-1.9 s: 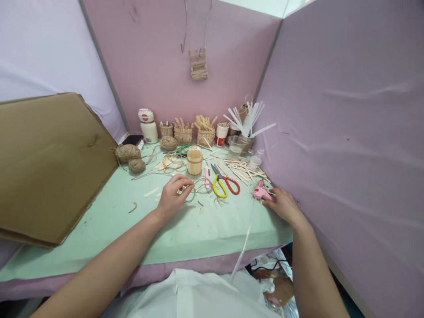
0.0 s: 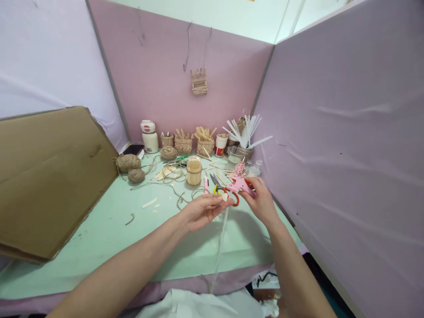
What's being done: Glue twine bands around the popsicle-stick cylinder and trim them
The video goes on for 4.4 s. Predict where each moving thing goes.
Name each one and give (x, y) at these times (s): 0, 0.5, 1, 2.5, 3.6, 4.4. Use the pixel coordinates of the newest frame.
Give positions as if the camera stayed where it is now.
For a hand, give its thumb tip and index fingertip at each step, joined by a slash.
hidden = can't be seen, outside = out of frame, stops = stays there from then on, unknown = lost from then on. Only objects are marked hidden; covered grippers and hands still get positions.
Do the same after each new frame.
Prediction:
pink hot glue gun: (240, 182) (234, 183) (232, 179) (220, 205) stops
small wooden stick piece: (224, 196) (222, 195) (206, 186) (187, 214) stops
left hand: (224, 198)/(221, 200) (220, 197)/(220, 197) (204, 187)/(205, 186) (184, 215)/(181, 216) stops
right hand: (242, 190)/(242, 182) (235, 190)/(236, 183) (233, 182)/(231, 185) (224, 208)/(225, 226) stops

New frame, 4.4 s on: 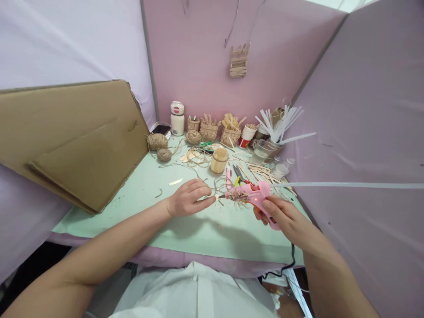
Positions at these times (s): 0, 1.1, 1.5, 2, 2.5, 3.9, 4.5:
pink hot glue gun: (257, 194) (289, 191) (287, 203) (294, 206) stops
small wooden stick piece: (217, 197) (205, 174) (212, 167) (216, 165) (212, 163) (217, 160) (217, 160)
left hand: (213, 198)/(213, 198) (204, 174)/(205, 174) (212, 167)/(209, 168) (215, 164)/(213, 165) (211, 161)/(209, 162) (220, 159)/(217, 161) (219, 160)/(215, 160)
right hand: (260, 199)/(259, 218) (289, 196)/(285, 202) (287, 206)/(291, 207) (228, 173)/(240, 150) (211, 167)/(223, 158) (213, 172)/(222, 163) (213, 172)/(222, 165)

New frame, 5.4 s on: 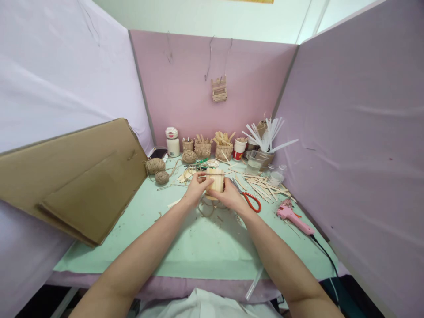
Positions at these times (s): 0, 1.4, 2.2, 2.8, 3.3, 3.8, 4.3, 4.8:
left hand: (213, 178)/(206, 174) (213, 178)/(208, 176) (218, 187)/(215, 177) (212, 186)/(208, 175) (209, 187)/(204, 172) (178, 186)/(175, 189) (178, 207)/(183, 204) (178, 208)/(182, 209)
right hand: (209, 190)/(217, 182) (209, 191)/(217, 183) (210, 193)/(218, 179) (235, 171)/(238, 167) (234, 172)/(236, 169) (243, 171)/(244, 168) (279, 160)/(273, 160) (251, 164)/(248, 164)

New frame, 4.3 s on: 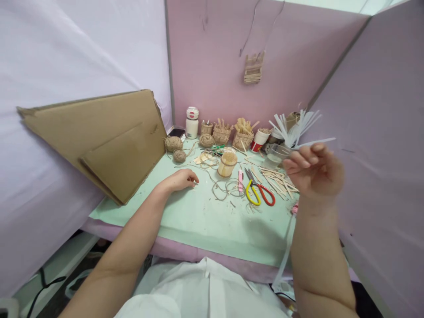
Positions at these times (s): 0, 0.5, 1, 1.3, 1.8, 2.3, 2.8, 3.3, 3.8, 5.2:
pink hot glue gun: (295, 209) (295, 209) (295, 209) (295, 209) (295, 209) (295, 209) (295, 209) (295, 209) (295, 209) (306, 208)
small wooden stick piece: hidden hidden (196, 189) (195, 183) (191, 165) (230, 172) (234, 176) (234, 176) (233, 177) (226, 174)
left hand: (194, 185)/(198, 183) (194, 186)/(197, 187) (192, 187)/(196, 188) (191, 183)/(196, 183) (190, 169)/(192, 167) (232, 173)/(228, 168) (236, 177)/(230, 172) (236, 177)/(230, 173) (237, 177)/(230, 173) (225, 174)/(225, 172)
right hand: (325, 151)/(317, 150) (292, 150)/(286, 151) (202, 192)/(199, 193) (201, 190)/(197, 192) (198, 189)/(195, 190) (235, 173)/(237, 173) (236, 176)/(238, 176) (235, 176)/(236, 177) (236, 176)/(236, 177) (307, 205)/(309, 204)

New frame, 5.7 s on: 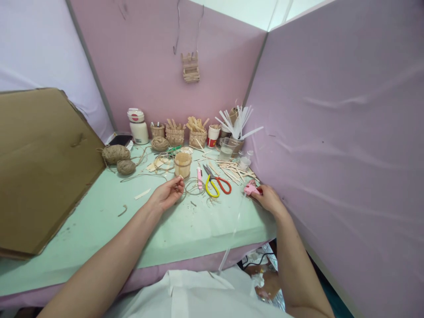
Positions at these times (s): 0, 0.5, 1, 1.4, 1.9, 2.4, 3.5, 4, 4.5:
pink hot glue gun: (252, 189) (219, 174) (213, 172) (218, 165) (208, 174) stops
small wooden stick piece: (181, 178) (198, 192) (198, 188) (192, 180) (175, 173) stops
left hand: (181, 179)/(180, 177) (200, 193)/(200, 193) (202, 189)/(203, 193) (192, 180)/(189, 180) (178, 174)/(174, 173) (178, 175)/(175, 175) stops
right hand: (251, 191)/(254, 192) (221, 179)/(222, 174) (214, 179)/(215, 172) (215, 168)/(219, 167) (205, 171)/(202, 180) (204, 173)/(201, 181) (204, 174)/(203, 183) stops

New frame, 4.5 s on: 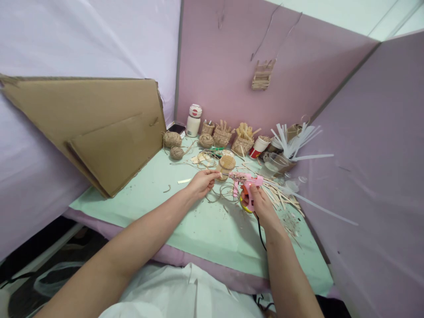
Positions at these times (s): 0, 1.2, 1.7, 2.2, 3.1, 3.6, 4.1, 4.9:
pink hot glue gun: (250, 183) (250, 184) (250, 184) (250, 184) (250, 184) (249, 186) (300, 211) (298, 228)
right hand: (250, 183)/(244, 193) (250, 183)/(245, 194) (250, 184)/(245, 195) (249, 184)/(245, 195) (249, 184)/(245, 195) (247, 185)/(245, 199) (297, 214)/(294, 219) (233, 185)/(230, 187)

